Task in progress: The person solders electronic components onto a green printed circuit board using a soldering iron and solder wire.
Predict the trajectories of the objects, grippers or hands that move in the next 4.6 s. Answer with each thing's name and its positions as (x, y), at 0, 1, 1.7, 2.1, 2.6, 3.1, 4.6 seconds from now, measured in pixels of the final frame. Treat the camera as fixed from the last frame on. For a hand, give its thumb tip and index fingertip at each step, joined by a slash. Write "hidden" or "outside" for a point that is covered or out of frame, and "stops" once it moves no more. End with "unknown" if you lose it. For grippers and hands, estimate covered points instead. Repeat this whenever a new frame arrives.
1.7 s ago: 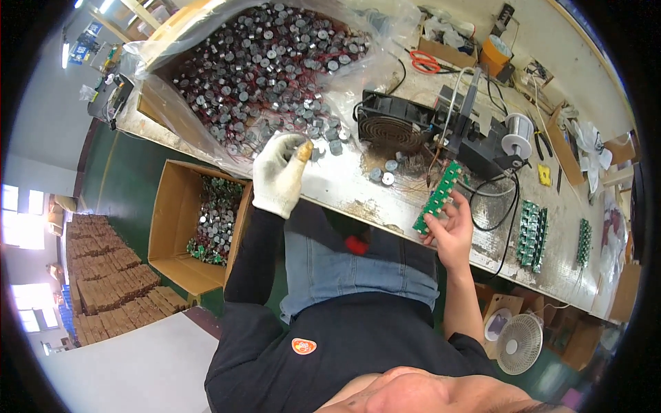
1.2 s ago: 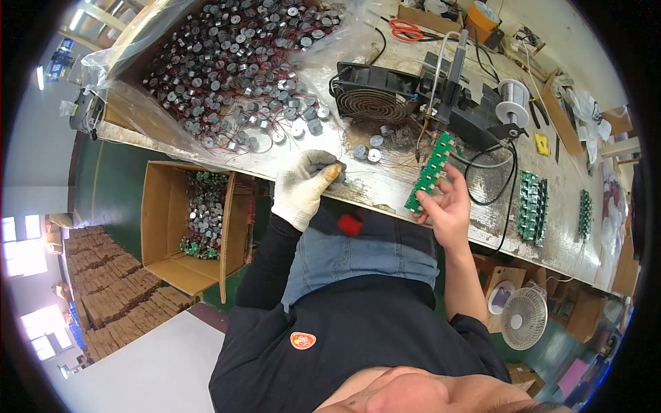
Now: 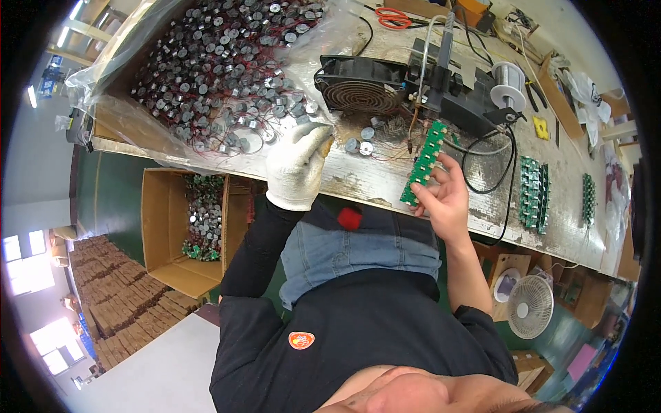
left hand: (327, 142)/(325, 130) (397, 176)/(396, 178) (394, 166)/(397, 168) (393, 170)/(395, 175) (397, 172)/(396, 177) (395, 173)/(397, 178) (319, 144)/(302, 139)

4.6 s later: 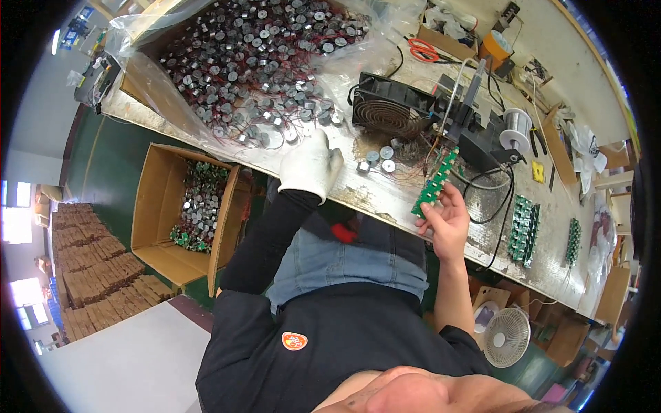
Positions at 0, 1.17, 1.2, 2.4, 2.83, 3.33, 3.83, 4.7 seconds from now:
small round wired component: hidden (353, 176) (354, 176) (367, 180) hidden hidden hidden hidden
left hand: (337, 154)/(322, 146) (388, 194)/(390, 191) (391, 196)/(392, 192) (407, 201)/(404, 200) (403, 196)/(401, 197) stops

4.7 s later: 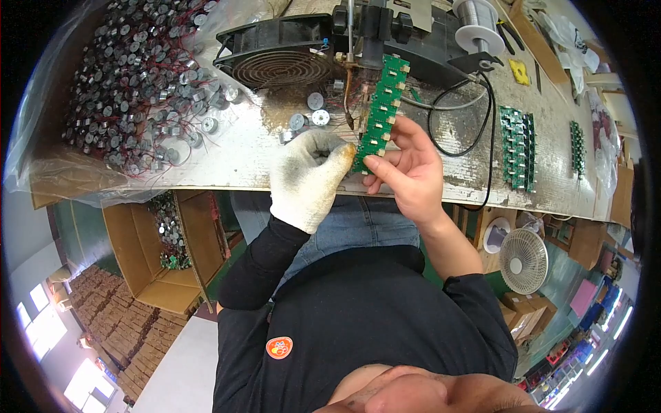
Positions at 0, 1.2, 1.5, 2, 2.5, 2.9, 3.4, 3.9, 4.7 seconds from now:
green circuit board strip: (381, 114) (396, 107) (391, 107) (390, 107) (388, 106) (382, 109) (386, 102) (387, 98) hidden
small round wired component: (287, 135) (298, 120) (299, 118) (297, 121) (293, 122) (288, 125) (292, 124) (294, 122) hidden
small round wired component: hidden hidden hidden hidden (228, 146) (267, 149) hidden hidden hidden
right hand: (373, 162)/(383, 118) (386, 148)/(399, 112) (385, 144)/(397, 108) (382, 145)/(395, 110) (377, 152)/(391, 112) (376, 163)/(388, 112) (378, 156)/(390, 105) (378, 149)/(392, 99) unknown

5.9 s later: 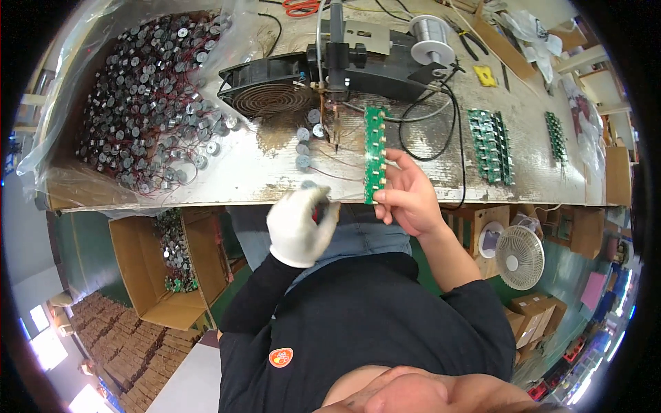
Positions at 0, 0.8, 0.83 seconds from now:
green circuit board strip: (375, 155) (423, 161) (421, 159)
left hand: (338, 206)/(328, 196) (448, 173)/(439, 155) (451, 172)/(438, 151)
right hand: (380, 195)/(377, 157) (476, 151)/(470, 149) (473, 149)/(467, 150)

